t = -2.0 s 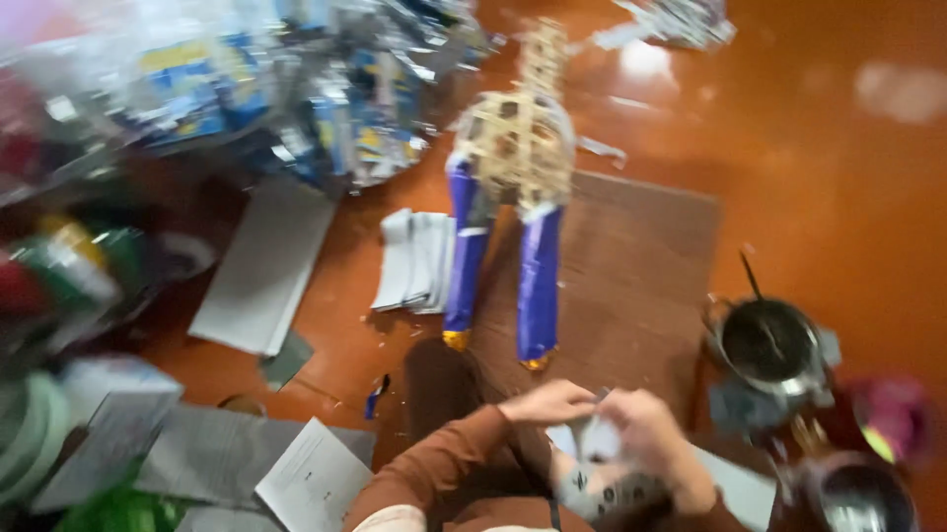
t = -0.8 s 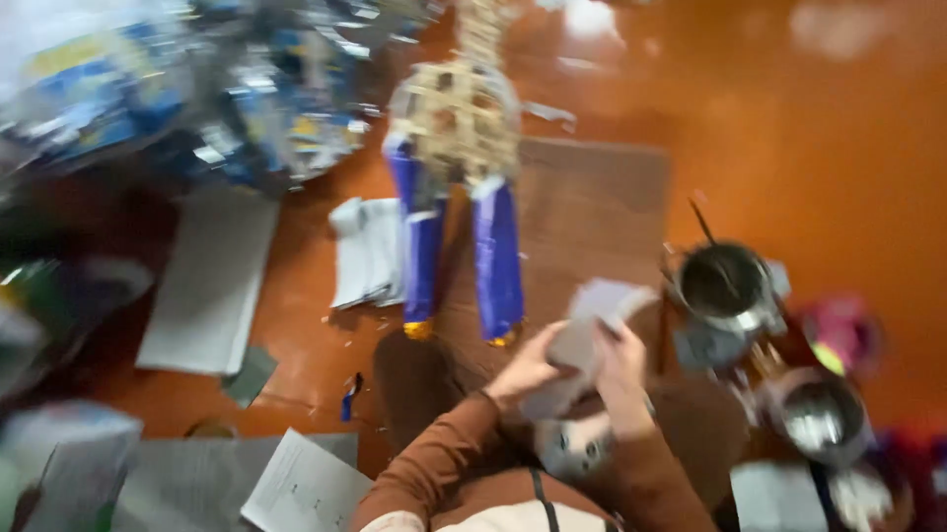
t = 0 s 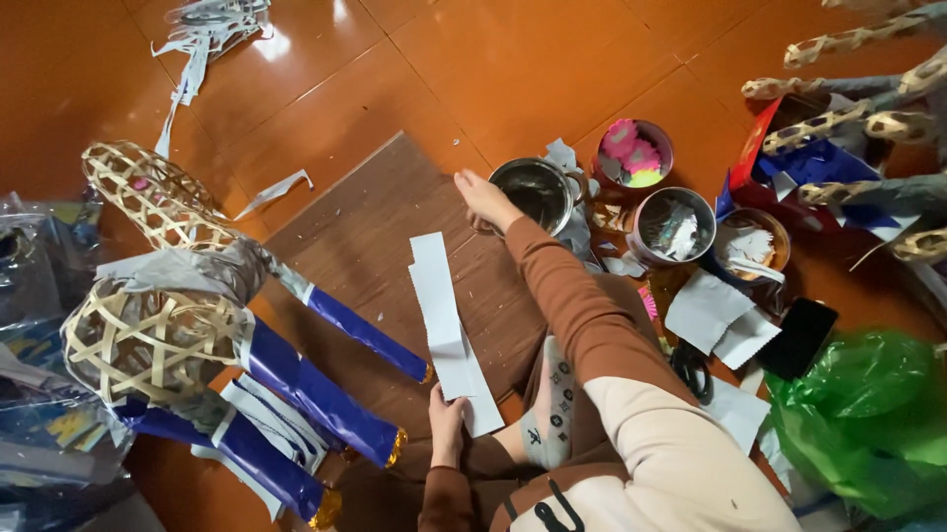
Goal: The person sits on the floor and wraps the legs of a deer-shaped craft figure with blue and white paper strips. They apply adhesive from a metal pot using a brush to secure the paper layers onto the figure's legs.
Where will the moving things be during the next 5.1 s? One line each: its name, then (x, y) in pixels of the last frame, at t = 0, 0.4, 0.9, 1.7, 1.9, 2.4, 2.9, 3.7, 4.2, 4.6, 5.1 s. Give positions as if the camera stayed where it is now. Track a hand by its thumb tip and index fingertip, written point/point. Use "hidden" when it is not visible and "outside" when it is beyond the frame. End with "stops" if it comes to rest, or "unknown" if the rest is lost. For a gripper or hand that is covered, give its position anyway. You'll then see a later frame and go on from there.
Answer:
blue and white paper strip: (438, 307) (435, 303) (428, 319) (430, 314) (432, 310) (430, 319) (441, 324) (416, 319) (422, 321) (428, 326) (461, 338)
long thin glue brush: (485, 189) (539, 219) (513, 266) (439, 328) (429, 320) (385, 251) (428, 312) (477, 352) (499, 322) (527, 250) (563, 212)
left hand: (466, 395)/(446, 377) (454, 376)/(442, 379) (455, 387)/(451, 383) (464, 371)/(454, 371) (478, 364)/(476, 369) (463, 381)/(457, 381) (475, 381)/(472, 373) (407, 332)/(414, 318) (403, 333)/(410, 316) (410, 339)/(414, 318) (439, 367)/(463, 362)
right hand: (454, 173)/(465, 178) (532, 257)/(545, 231) (535, 285)/(534, 264) (490, 340)/(468, 323) (477, 335)/(457, 317) (428, 289)/(418, 263) (466, 340)/(455, 312) (539, 376)/(512, 359) (550, 363)/(535, 345) (565, 282)/(561, 272) (467, 357)/(466, 352)

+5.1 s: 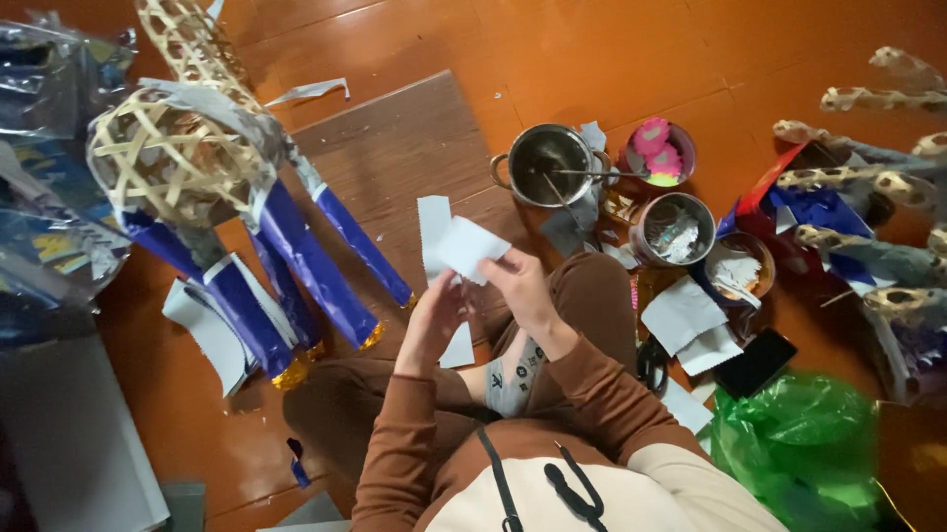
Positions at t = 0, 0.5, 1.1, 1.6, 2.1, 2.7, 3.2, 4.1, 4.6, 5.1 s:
woven bamboo deer figure with blue legs: (186, 160) (194, 185) (276, 246) (247, 254) (247, 247) (242, 246) (247, 248) (246, 257) (231, 247) (208, 248)
blue and white paper strip: (471, 248) (415, 275) (360, 317) (288, 335) (267, 333) (277, 334) (325, 277) (314, 309) (310, 317) (288, 285)
left hand: (440, 275)/(462, 279) (365, 347)/(362, 321) (307, 318)/(352, 288) (296, 330)/(334, 343) (271, 336)/(293, 313) (286, 331)/(313, 308) (352, 309)/(310, 274) (368, 315)/(283, 288) (365, 306)/(262, 283) (454, 352)/(439, 340)
right hand: (475, 259)/(474, 255) (427, 263)/(419, 249) (381, 312)/(371, 299) (311, 331)/(306, 328) (314, 358)/(292, 338) (314, 321)/(305, 312) (359, 259)/(353, 262) (328, 260)/(324, 237) (274, 300)/(297, 199) (539, 209)/(565, 164)

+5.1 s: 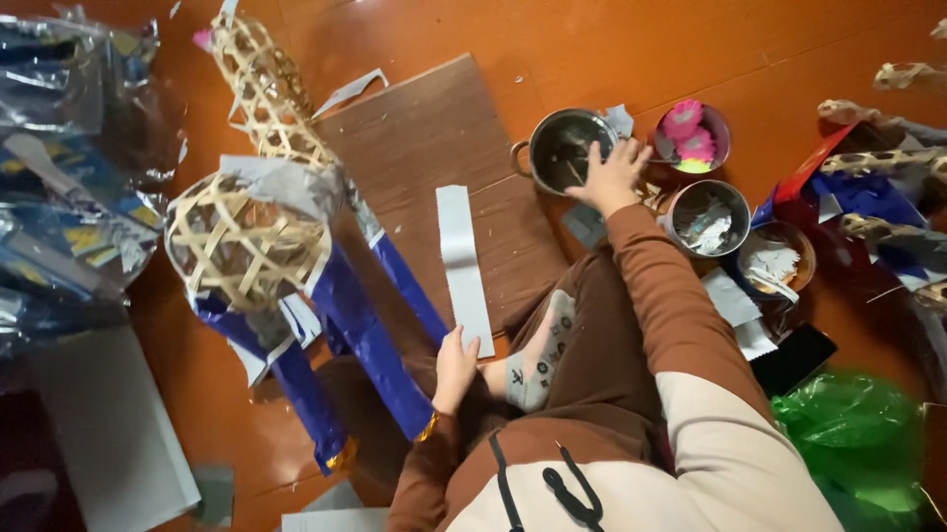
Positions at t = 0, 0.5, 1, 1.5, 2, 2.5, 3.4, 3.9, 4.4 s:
blue and white paper strip: (463, 270) (465, 260) (463, 257) (462, 251) (466, 260) (457, 260) (462, 254) (464, 245) (483, 257)
long thin glue brush: (636, 163) (550, 191) (542, 193) (489, 265) (471, 177) (470, 266) (523, 302) (527, 253) (525, 159)
left hand: (476, 338)/(461, 326) (472, 324)/(444, 295) (480, 316)/(454, 305) (481, 315)/(452, 299) (489, 311)/(479, 308) (484, 318)/(480, 309) (456, 252)/(460, 244) (443, 247)/(447, 229) (452, 258)/(449, 233)
right hand: (564, 194)/(590, 146) (563, 223)/(562, 216) (550, 217)/(541, 207) (523, 288)/(503, 268) (499, 226)/(488, 194) (506, 301)/(494, 274) (577, 353)/(559, 329) (583, 305)/(562, 279) (577, 212)/(566, 180)

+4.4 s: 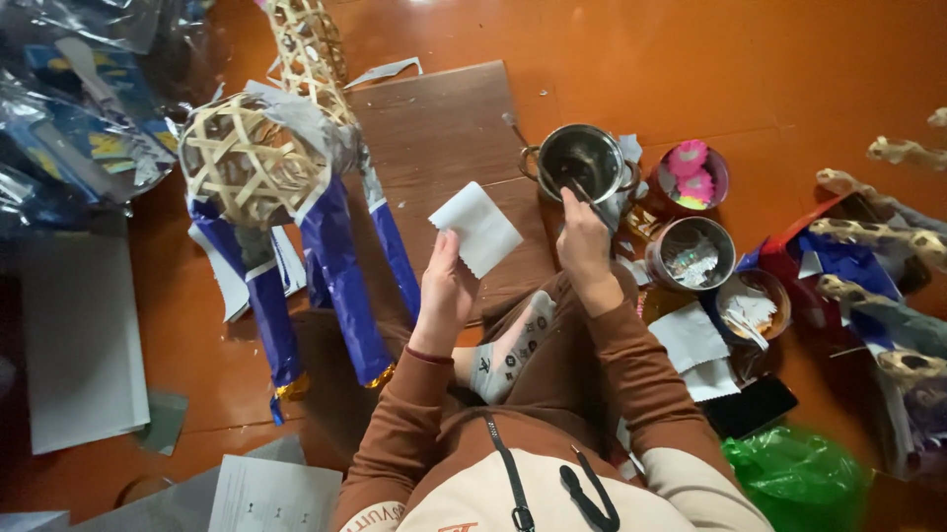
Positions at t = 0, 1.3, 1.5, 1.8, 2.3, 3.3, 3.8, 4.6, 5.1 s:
woven bamboo deer figure with blue legs: (259, 166) (259, 166) (259, 166) (259, 166) (259, 166) (259, 166) (265, 165) (271, 163) (290, 165)
blue and white paper strip: (476, 229) (311, 435) (341, 405) (296, 307) (280, 270) (276, 233) (298, 236) (228, 236) (256, 235)
long thin glue brush: (536, 155) (561, 208) stops
left hand: (449, 228)/(450, 207) (222, 447)/(200, 442) (293, 419)/(276, 422) (267, 325)/(255, 312) (236, 270)/(237, 282) (273, 251)/(264, 236) (279, 231)/(288, 235) (203, 235)/(215, 228) (229, 207)/(226, 198)
right hand: (576, 217)/(570, 185) (413, 413)/(419, 417) (380, 370)/(375, 368) (294, 265)/(298, 269) (276, 246)/(271, 249) (320, 204)/(323, 208) (324, 216)/(320, 219) (277, 247)/(260, 201) (272, 222)/(249, 177)

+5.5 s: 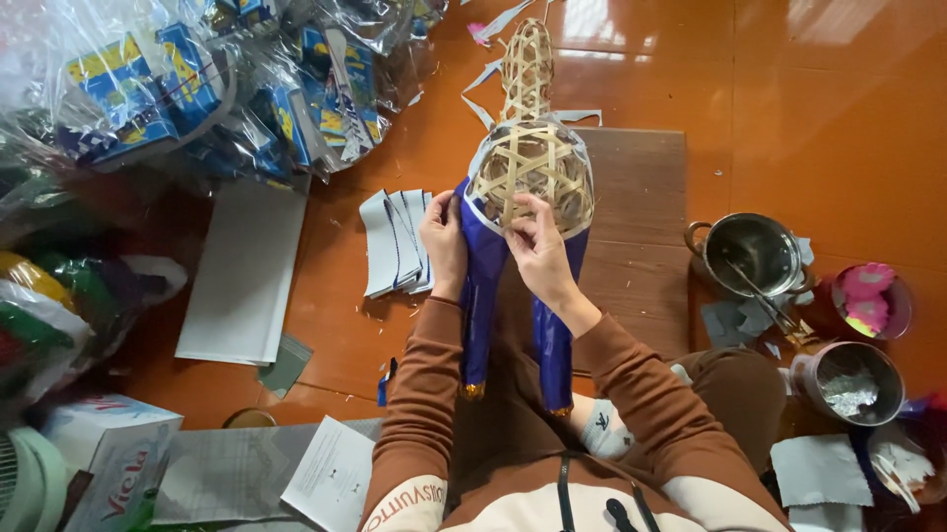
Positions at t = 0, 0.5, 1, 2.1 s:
left hand: (453, 195)/(458, 190) (423, 230)/(428, 228) (432, 205)/(440, 206) (458, 207)/(466, 194)
right hand: (507, 232)/(515, 195) (503, 240)/(521, 185) (504, 231)/(523, 174) (494, 236)/(510, 183)

